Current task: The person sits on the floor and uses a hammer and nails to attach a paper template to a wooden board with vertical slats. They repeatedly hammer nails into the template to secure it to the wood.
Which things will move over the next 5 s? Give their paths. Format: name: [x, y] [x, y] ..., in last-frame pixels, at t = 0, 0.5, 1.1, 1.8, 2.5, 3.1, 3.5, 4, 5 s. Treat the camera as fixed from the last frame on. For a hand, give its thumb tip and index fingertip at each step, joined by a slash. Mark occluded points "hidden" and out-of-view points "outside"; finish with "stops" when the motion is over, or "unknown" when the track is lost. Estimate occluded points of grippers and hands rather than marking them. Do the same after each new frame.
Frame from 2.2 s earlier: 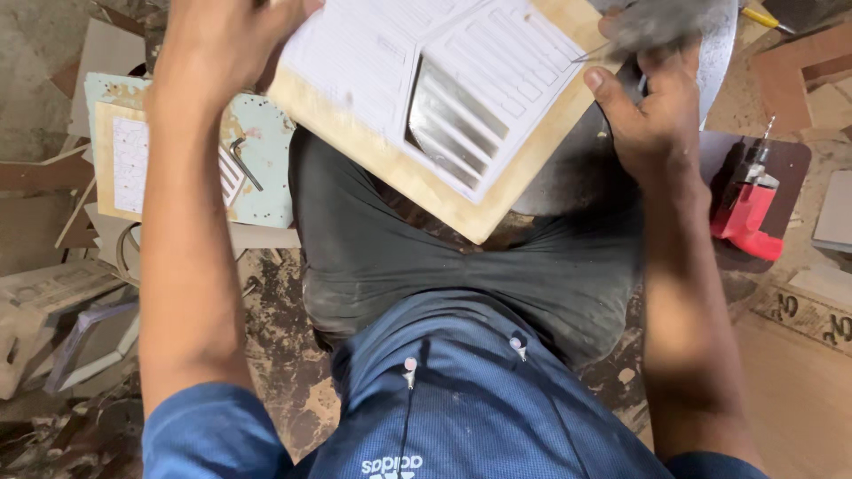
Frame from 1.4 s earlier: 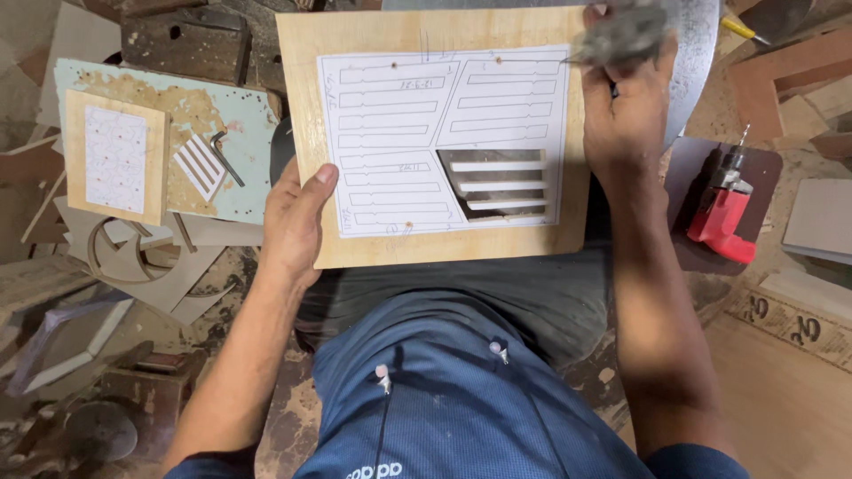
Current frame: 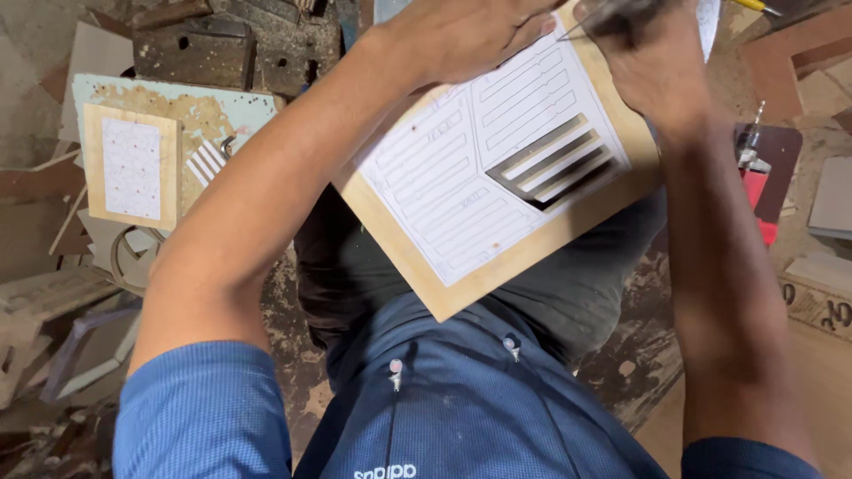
wooden board with slotted paper template: [486, 157] [570, 156] [590, 150] [600, 144] [602, 136] [597, 135] [599, 132] [594, 125] [592, 121]
left hand: [545, 29]/[544, 14] [526, 43]/outside [524, 61]/outside [522, 61]/outside [522, 51]/outside [523, 46]/outside [521, 43]/outside [515, 41]/outside [516, 29]/outside
right hand: [587, 31]/[589, 25] [619, 233]/[665, 196] [662, 222]/[690, 186] [679, 209]/[704, 170] [681, 202]/[704, 164] [675, 204]/[701, 166] [678, 199]/[703, 160] [676, 189]/[700, 149] [672, 187]/[696, 150]

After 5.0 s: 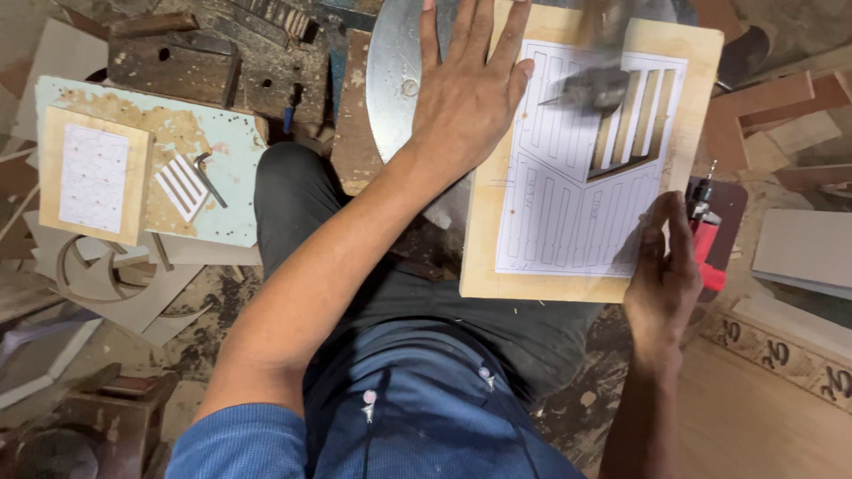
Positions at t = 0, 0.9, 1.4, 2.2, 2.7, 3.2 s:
wooden board with slotted paper template: [590, 160] [590, 147] [591, 147] [586, 141] [588, 132] [584, 132]
left hand: [528, 65]/outside [522, 53]/outside [526, 49]/outside [525, 37]/outside unknown
right hand: [656, 228]/[680, 196] [661, 219]/[684, 183] [661, 218]/[684, 182] [658, 212]/[679, 177] [661, 211]/[684, 174] [671, 144]/[689, 125]

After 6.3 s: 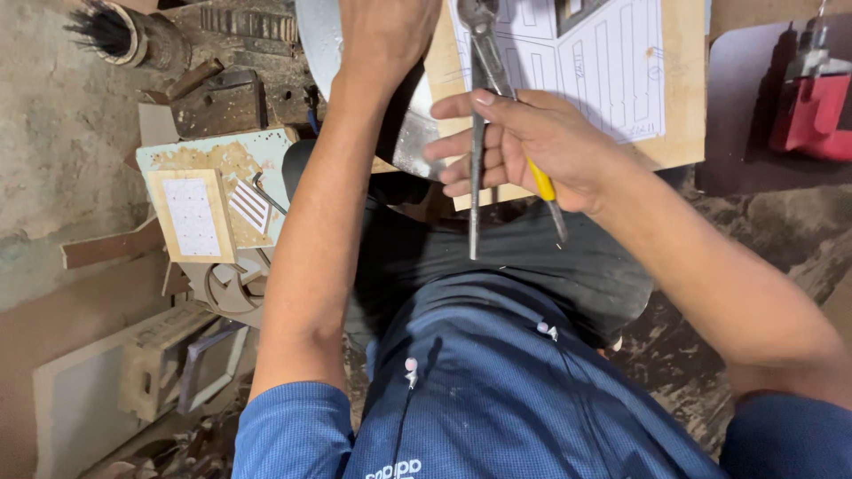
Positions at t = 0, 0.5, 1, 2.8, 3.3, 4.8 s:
wooden board with slotted paper template: hidden [537, 31] [517, 36] [525, 47] [493, 61] [482, 58]
pliers with yellow handle: [501, 113] hidden hidden outside hidden hidden
right hand: [485, 94]/[450, 121] [568, 99]/[529, 109] outside outside outside outside

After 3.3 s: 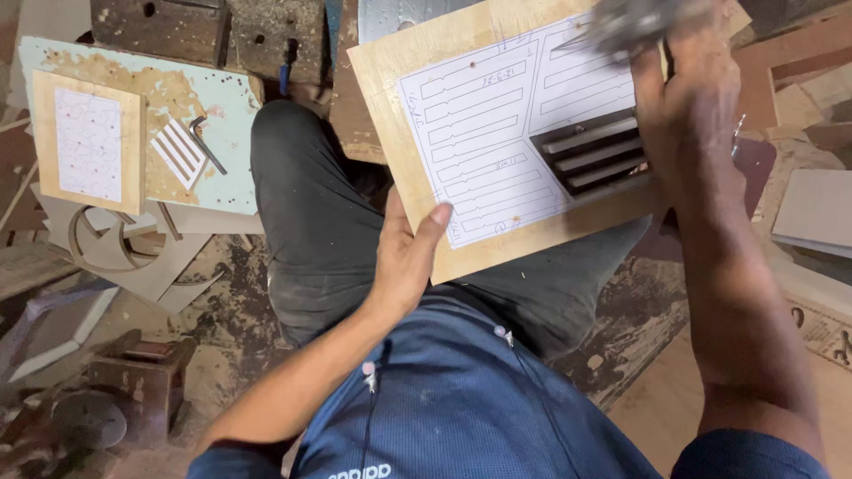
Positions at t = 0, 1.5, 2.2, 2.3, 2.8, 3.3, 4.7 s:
wooden board with slotted paper template: [535, 126] [529, 124] [490, 96] [484, 86] [481, 19] [508, 16] [505, 1]
left hand: [441, 205]/[429, 169] [424, 187]/[421, 157] [370, 92]/[330, 45] [362, 55]/[329, 20] [468, 136]/[447, 39] [463, 180]/[491, 80] [468, 167]/[484, 73]
right hand: [652, 59]/[658, 38] [651, 49]/[649, 39] [647, 89]/[662, 60] [637, 96]/[654, 67] [582, 147]/[616, 130] [581, 149]/[618, 96] [599, 93]/[634, 35]

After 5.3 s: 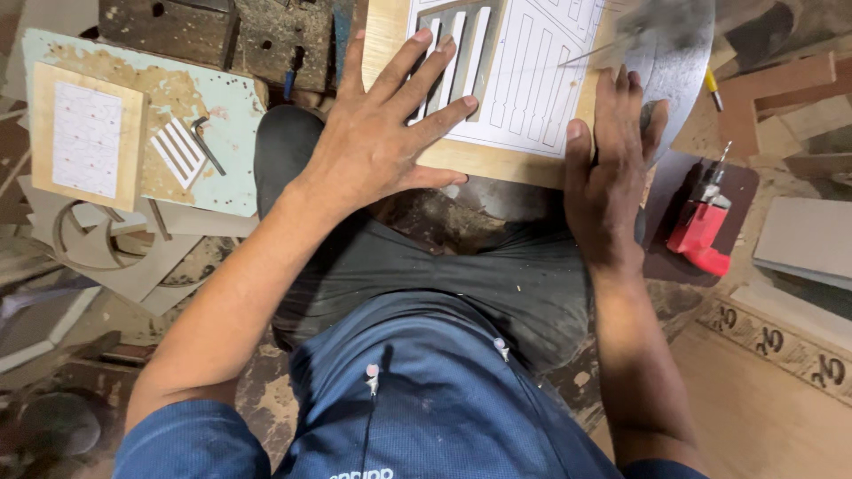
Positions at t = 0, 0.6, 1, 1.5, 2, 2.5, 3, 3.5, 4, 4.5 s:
wooden board with slotted paper template: [495, 24] [488, 28] [482, 20] [486, 19] [486, 7] [490, 12] [487, 10] [476, 8] outside [457, 36]
left hand: [454, 185]/[473, 98] [453, 181]/[471, 93] [453, 180]/[469, 90] [451, 174]/[465, 90] [457, 172]/[471, 78] [453, 165]/[468, 77] [449, 159]/[466, 74] [448, 152]/[460, 63] [458, 144]/[448, 48] [326, 10]/outside
right hand: [578, 122]/[611, 71] [578, 116]/[607, 62] [578, 112]/[606, 64] [587, 109]/[602, 75] [585, 98]/[583, 79] [589, 104]/[591, 76] [591, 103]/[600, 75] [585, 85]/[637, 41] [541, 102]/[587, 51] [613, 89]/[632, 36]

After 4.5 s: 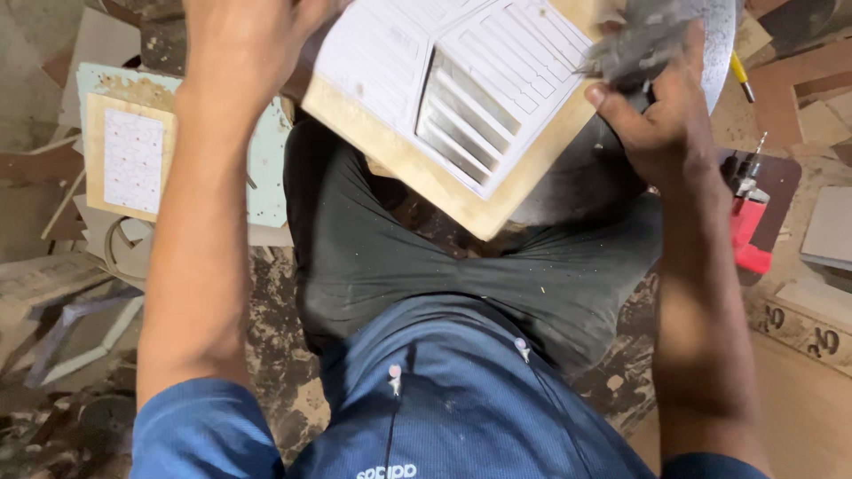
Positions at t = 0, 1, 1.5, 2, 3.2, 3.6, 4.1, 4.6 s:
wooden board with slotted paper template: [450, 53] [454, 131] [457, 129] [497, 170] [570, 146] [564, 143] [564, 141] [567, 135]
left hand: [331, 34]/[302, 5] [348, 130]/[360, 110] [351, 74]/[300, 2] [516, 66]/[542, 13] [524, 62]/outside [521, 58]/outside [518, 57]/outside [516, 51]/outside
right hand: [596, 96]/[611, 48] [591, 91]/[593, 55] [591, 82]/[600, 37] [565, 67]/[580, 43] [632, 228]/[664, 192] [630, 222]/[664, 186] [631, 222]/[663, 186] [634, 215]/[667, 179]

